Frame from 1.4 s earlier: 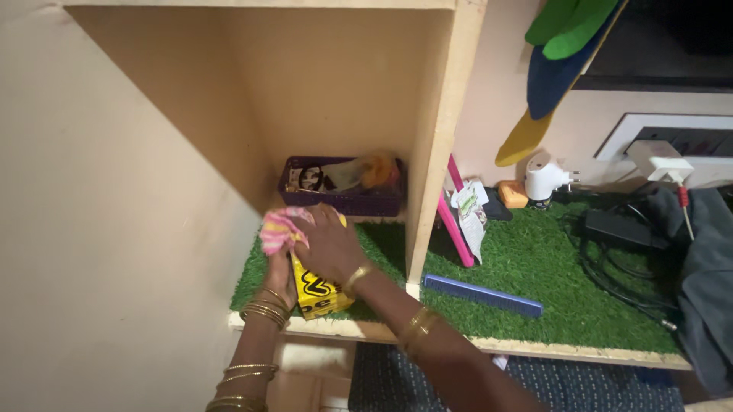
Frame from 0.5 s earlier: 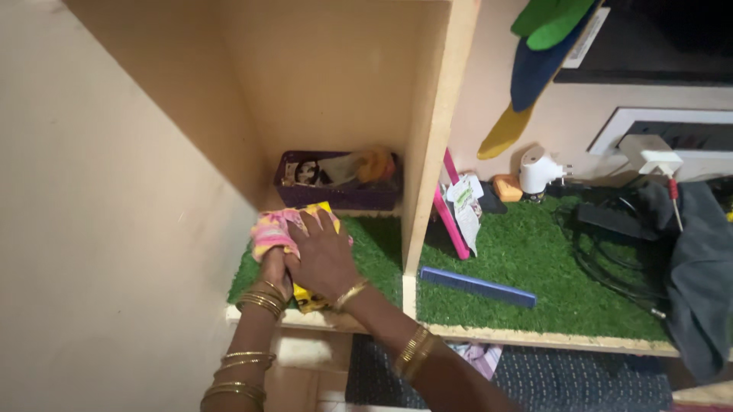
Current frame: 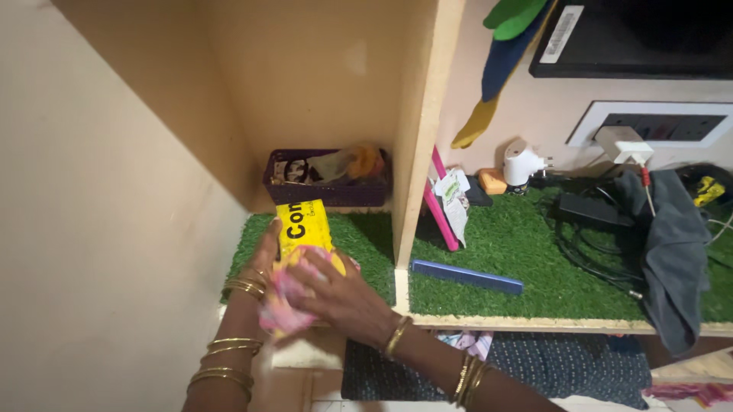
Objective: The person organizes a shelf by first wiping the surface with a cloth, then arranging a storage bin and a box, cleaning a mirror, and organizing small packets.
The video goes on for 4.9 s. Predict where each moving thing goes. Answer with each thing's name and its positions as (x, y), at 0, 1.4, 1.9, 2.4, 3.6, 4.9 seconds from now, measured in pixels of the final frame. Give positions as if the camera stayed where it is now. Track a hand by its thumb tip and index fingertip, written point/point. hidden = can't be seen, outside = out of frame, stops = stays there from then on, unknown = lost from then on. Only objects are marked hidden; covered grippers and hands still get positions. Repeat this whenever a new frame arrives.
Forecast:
pink and yellow cloth: (292, 292) (295, 165) (328, 177) (337, 206) (262, 188) (345, 219)
yellow box with black lettering: (306, 243) (282, 254) (287, 234) (273, 239) (282, 258) (266, 246)
left hand: (279, 215)/(312, 222) (269, 210)/(296, 219) (247, 203)/(281, 196) (247, 211)/(246, 203) (255, 209)/(283, 210) (240, 214)/(259, 211)
right hand: (311, 319)/(291, 301) (317, 184)/(309, 157) (326, 186)/(304, 193) (336, 207)/(330, 215) (273, 194)/(267, 168) (322, 240)/(337, 240)

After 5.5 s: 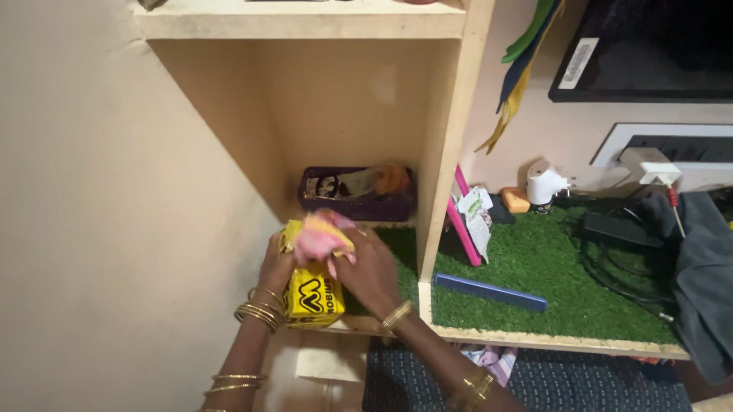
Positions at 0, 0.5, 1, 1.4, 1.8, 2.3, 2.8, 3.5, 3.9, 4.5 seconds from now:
pink and yellow cloth: (323, 238) (305, 292) (285, 302) (298, 211) (327, 211) (339, 191) (350, 206) (369, 215) (307, 263) (312, 353)
yellow box with black lettering: (313, 280) (323, 252) (321, 252) (313, 285) (320, 281) (307, 253) (301, 227) (312, 240) (325, 303) (336, 280)
left hand: (305, 245)/(295, 236) (295, 241)/(319, 252) (249, 245)/(289, 255) (288, 237)/(273, 244) (326, 247)/(327, 239) (281, 234)/(309, 231) (272, 209)/(292, 198) (296, 215)/(284, 210) (308, 262)/(327, 270) (319, 248)/(340, 252)
right hand: (339, 260)/(341, 233) (314, 317)/(311, 271) (293, 331)/(286, 303) (290, 227)/(302, 212) (333, 226)/(336, 207) (325, 180)/(326, 204) (349, 229)/(338, 243) (386, 195)/(363, 207) (322, 283)/(307, 241) (329, 362)/(316, 335)

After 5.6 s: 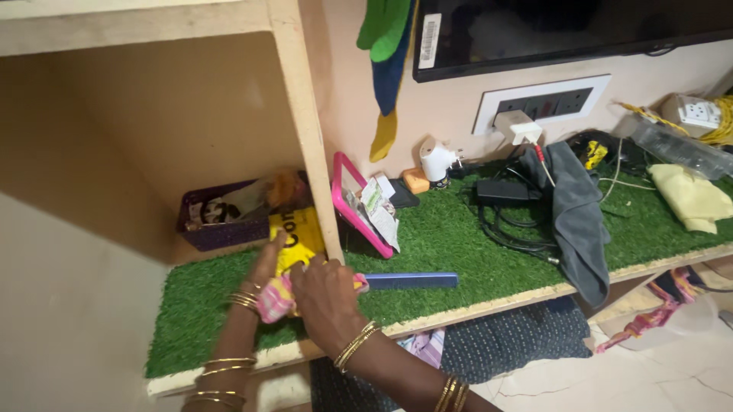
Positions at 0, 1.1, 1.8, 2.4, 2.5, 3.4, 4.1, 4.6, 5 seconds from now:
pink and yellow cloth: (278, 299) (294, 300) (460, 176) hidden hidden (408, 172) (404, 196) (101, 296) (127, 271)
yellow box with black lettering: (298, 246) (297, 251) (277, 275) stops
pink-framed mirror: (359, 206) (359, 206) (359, 206) (359, 191) (354, 189) (392, 189) (230, 305) (161, 331) (156, 322)
left hand: (285, 226)/(304, 237) (287, 240)/(260, 226) (387, 250)/(409, 227) (403, 184)/(360, 171) (406, 184)/(369, 158) (382, 154)/(377, 152) (132, 338)/(140, 298) (29, 394)/(78, 329) (6, 358)/(68, 292)
right hand: (309, 299)/(308, 279) (314, 297)/(305, 281) (459, 197)/(469, 169) (383, 208)/(395, 193) (389, 207)/(399, 190) (414, 196)/(419, 165) (394, 183)/(388, 181) (133, 322)/(129, 288) (148, 305)/(122, 263)

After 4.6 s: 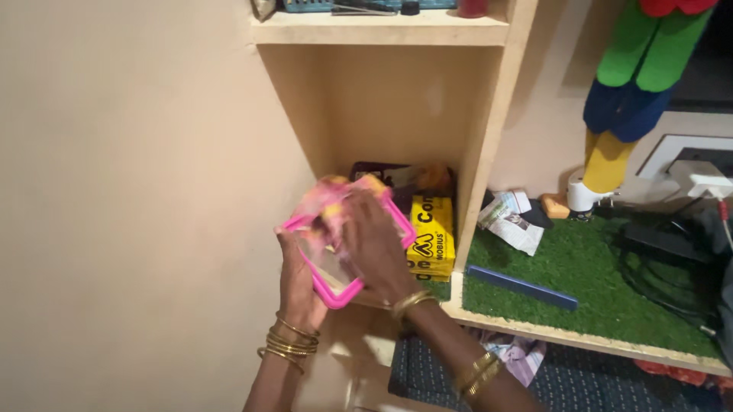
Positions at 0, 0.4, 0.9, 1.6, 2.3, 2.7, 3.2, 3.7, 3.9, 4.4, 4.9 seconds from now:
pink and yellow cloth: (333, 203) (348, 194) (398, 177) (348, 216) (362, 197) (368, 222) (399, 181) (374, 178) (377, 164) (382, 159) (397, 159)
pink-framed mirror: (346, 244) (350, 234) (364, 218) (361, 226) (378, 230) (378, 219) (389, 230) (382, 227) (385, 225) (384, 218) (369, 209)
left hand: (287, 242)/(309, 220) (292, 214)/(317, 194) (395, 275)/(364, 212) (343, 237)/(339, 226) (342, 213)/(347, 215) (344, 209)/(360, 211) (353, 218)/(359, 219) (349, 207)/(360, 211) (350, 208)/(355, 209) (348, 200)/(354, 197) (340, 201)/(348, 201)
right hand: (345, 225)/(346, 205) (350, 221)/(347, 188) (368, 197)/(374, 191) (338, 241)/(345, 205) (368, 230)/(370, 195) (375, 251)/(360, 214) (396, 208)/(392, 188) (375, 201)/(363, 186) (377, 183)/(379, 158) (381, 170)/(384, 164) (392, 174)/(403, 162)

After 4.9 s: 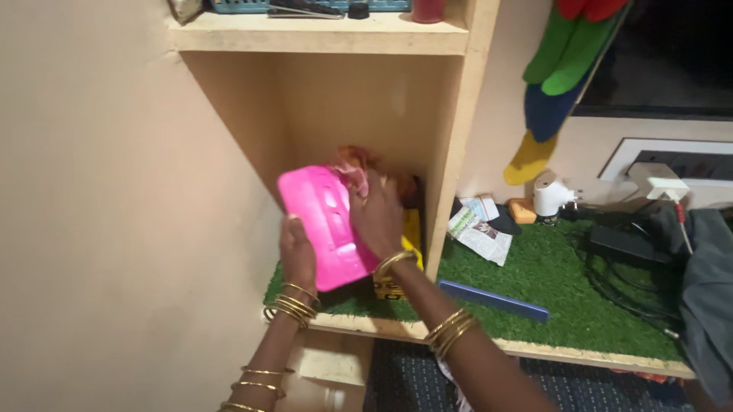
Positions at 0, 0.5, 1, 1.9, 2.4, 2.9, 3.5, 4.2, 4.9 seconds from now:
pink and yellow cloth: (355, 171) (346, 190) (339, 200) (371, 201) (365, 197) (340, 178) (345, 186) (310, 249) (355, 217)
pink-framed mirror: (328, 227) (310, 214) (325, 238) (310, 192) (323, 179) (322, 188) (323, 216) (320, 219) (317, 239)
left hand: (295, 217)/(305, 216) (270, 217)/(273, 211) (295, 237)/(289, 226) (295, 205)/(276, 205) (319, 215)/(314, 212) (312, 212)/(319, 216) (293, 223)/(312, 242) (271, 222)/(292, 244) (260, 210)/(278, 206)
right hand: (350, 188)/(361, 173) (342, 200)/(354, 185) (356, 211)/(345, 202) (359, 200)/(363, 195) (351, 208)/(360, 200) (333, 197)/(348, 171) (347, 198)/(348, 187) (319, 286)/(298, 244) (341, 235)/(337, 217)

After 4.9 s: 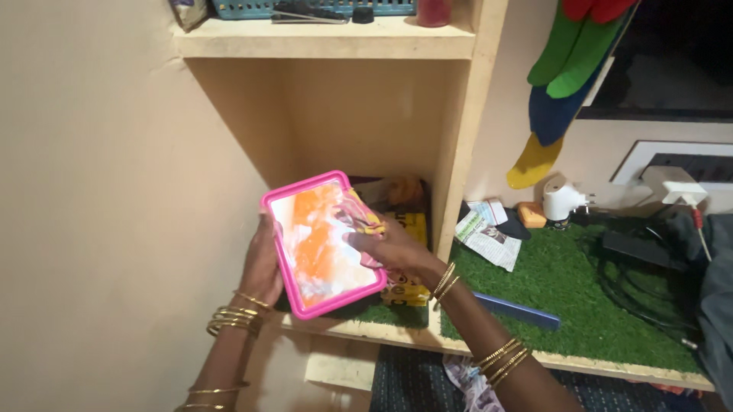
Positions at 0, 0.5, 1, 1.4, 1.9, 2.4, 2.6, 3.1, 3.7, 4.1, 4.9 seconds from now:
pink and yellow cloth: (362, 222) (314, 205) (333, 208) (314, 242) (322, 276) (323, 214) (344, 219) (343, 315) (360, 265) stops
pink-framed mirror: (324, 244) (329, 247) (317, 247) (317, 248) (305, 245) (325, 254) (320, 249) (297, 242) (289, 203) (297, 207) (296, 214)
left hand: (267, 214)/(285, 210) (288, 216)/(298, 206) (277, 214)/(291, 213) (267, 224)/(284, 221) (259, 219)/(273, 215) (279, 224)/(294, 222) (273, 217)/(290, 224) (257, 213)/(262, 210) (282, 211)/(263, 202) (295, 227)/(289, 235) (297, 237)/(294, 250)
right hand: (348, 239)/(345, 221) (310, 246)/(305, 208) (321, 232)/(326, 193) (312, 276)/(296, 243) (321, 311)/(306, 274) (324, 242)/(311, 204) (338, 247)/(330, 204) (335, 326)/(323, 308) (311, 258)/(312, 250) (307, 254)/(311, 249) (312, 262)/(312, 242)

